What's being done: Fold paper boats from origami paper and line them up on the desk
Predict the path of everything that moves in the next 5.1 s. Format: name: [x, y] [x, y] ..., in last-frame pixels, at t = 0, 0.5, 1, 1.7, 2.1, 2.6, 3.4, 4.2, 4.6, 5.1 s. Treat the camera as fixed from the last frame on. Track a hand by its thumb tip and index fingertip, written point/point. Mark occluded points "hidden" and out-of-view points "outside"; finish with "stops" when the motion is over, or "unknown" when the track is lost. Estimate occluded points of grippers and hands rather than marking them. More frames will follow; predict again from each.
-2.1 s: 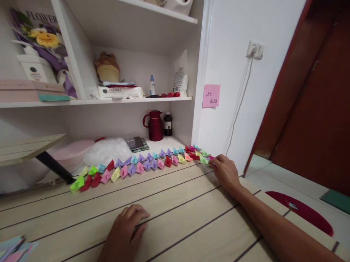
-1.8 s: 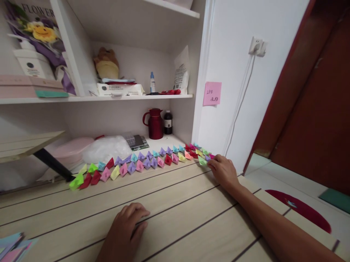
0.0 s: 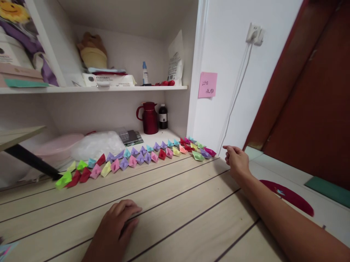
right hand: [227, 146]/[223, 148] [209, 158]/[206, 153] [205, 160]/[203, 158] [206, 158]/[204, 157] [208, 161]/[204, 156] [205, 158]/[204, 159] [206, 158]/[205, 160] [204, 156]/[204, 158] [236, 143]/[226, 145] [167, 211]/[169, 208]

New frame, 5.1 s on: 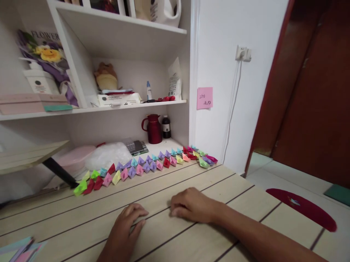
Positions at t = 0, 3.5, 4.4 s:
light green origami sheet: hidden outside [141, 221]
left hand: [145, 220]/[150, 216] outside [127, 210]/[126, 199]
right hand: [174, 214]/[175, 212] [152, 212]/[151, 206] [151, 217]/[147, 200]

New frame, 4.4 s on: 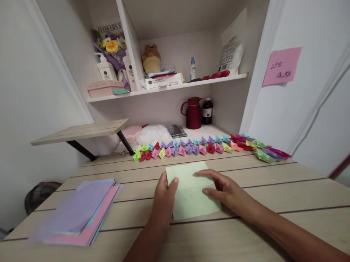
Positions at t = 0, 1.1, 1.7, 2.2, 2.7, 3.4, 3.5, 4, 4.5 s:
light green origami sheet: [192, 191] [195, 183] [193, 175] [196, 183] [193, 186] [201, 177] [197, 183] [189, 181] [191, 183]
left hand: [179, 179]/[175, 170] [194, 190]/[186, 173] [184, 186]/[182, 174] [183, 185]/[183, 186] [181, 180]/[175, 183] [171, 173]/[188, 179] [179, 177]/[192, 179] [188, 184]/[192, 184] [199, 193]/[199, 186]
right hand: [204, 190]/[196, 175] [207, 179]/[205, 174] [209, 179]/[205, 170] [215, 174]/[215, 174] [209, 184]/[207, 176] [213, 183]/[213, 185] [208, 189]/[209, 194] [205, 190]/[203, 186] [205, 188]/[208, 182]

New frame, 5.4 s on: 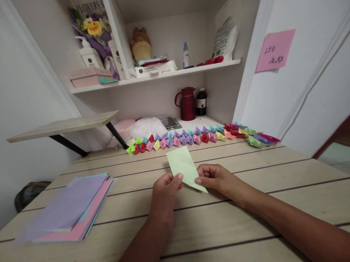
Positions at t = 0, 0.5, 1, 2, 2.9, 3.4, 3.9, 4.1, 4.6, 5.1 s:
light green origami sheet: [185, 168] [181, 164] [196, 174] [191, 183] [191, 180] [195, 169] [192, 173] [191, 173] [196, 174] [200, 176]
left hand: [184, 174]/[185, 174] [174, 173]/[176, 174] [184, 178]/[181, 175] [182, 174]/[182, 176] [191, 180]/[193, 179] [198, 186]/[195, 181] [185, 176]/[187, 182] [184, 176]/[186, 183] [188, 177]/[187, 187] [190, 177]/[186, 175]
right hand: [196, 182]/[200, 182] [199, 173]/[199, 149] [199, 173]/[200, 174] [200, 182]/[192, 179] [195, 185]/[191, 177] [197, 172]/[202, 175] [195, 175]/[201, 177] [197, 171]/[198, 172] [196, 186]/[187, 165] [196, 177]/[194, 173]

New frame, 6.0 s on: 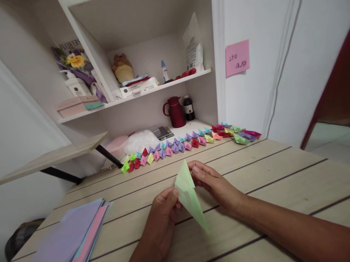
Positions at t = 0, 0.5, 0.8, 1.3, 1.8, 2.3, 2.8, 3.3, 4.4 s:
light green origami sheet: [189, 194] [190, 194] [193, 196] [196, 200] [196, 205] [192, 212] [191, 203] [195, 211] [193, 214]
left hand: [179, 189]/[182, 200] [179, 189]/[182, 200] [181, 190]/[185, 192] [184, 198]/[188, 193] [182, 204]/[184, 188] [182, 205]/[186, 200] [179, 210]/[181, 196] [180, 213]/[177, 207] [182, 214]/[179, 201]
right hand: [192, 168]/[189, 177] [189, 177]/[188, 179] [188, 191]/[183, 176] [192, 199]/[185, 184] [197, 202]/[192, 197] [196, 204]/[193, 199] [196, 196]/[192, 195] [199, 200]/[193, 199] [197, 201]/[192, 201]

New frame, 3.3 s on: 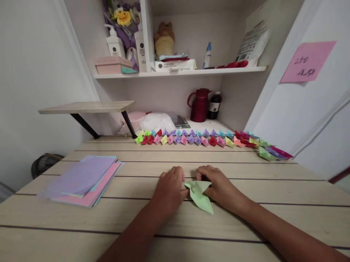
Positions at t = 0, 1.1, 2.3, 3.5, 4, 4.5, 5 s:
light green origami sheet: [200, 194] [198, 196] [192, 200] [194, 196] [195, 203] [197, 195] [196, 196]
left hand: [185, 191]/[184, 185] [187, 192]/[187, 181] [180, 189]/[187, 180] [186, 193]/[182, 191] [191, 211]/[183, 193] [192, 202]/[180, 191] [191, 198]/[183, 188]
right hand: [206, 188]/[201, 184] [205, 188]/[200, 186] [193, 194]/[188, 191] [200, 190]/[206, 196] [193, 188]/[198, 195] [195, 191]/[197, 194] [193, 193]/[197, 201]

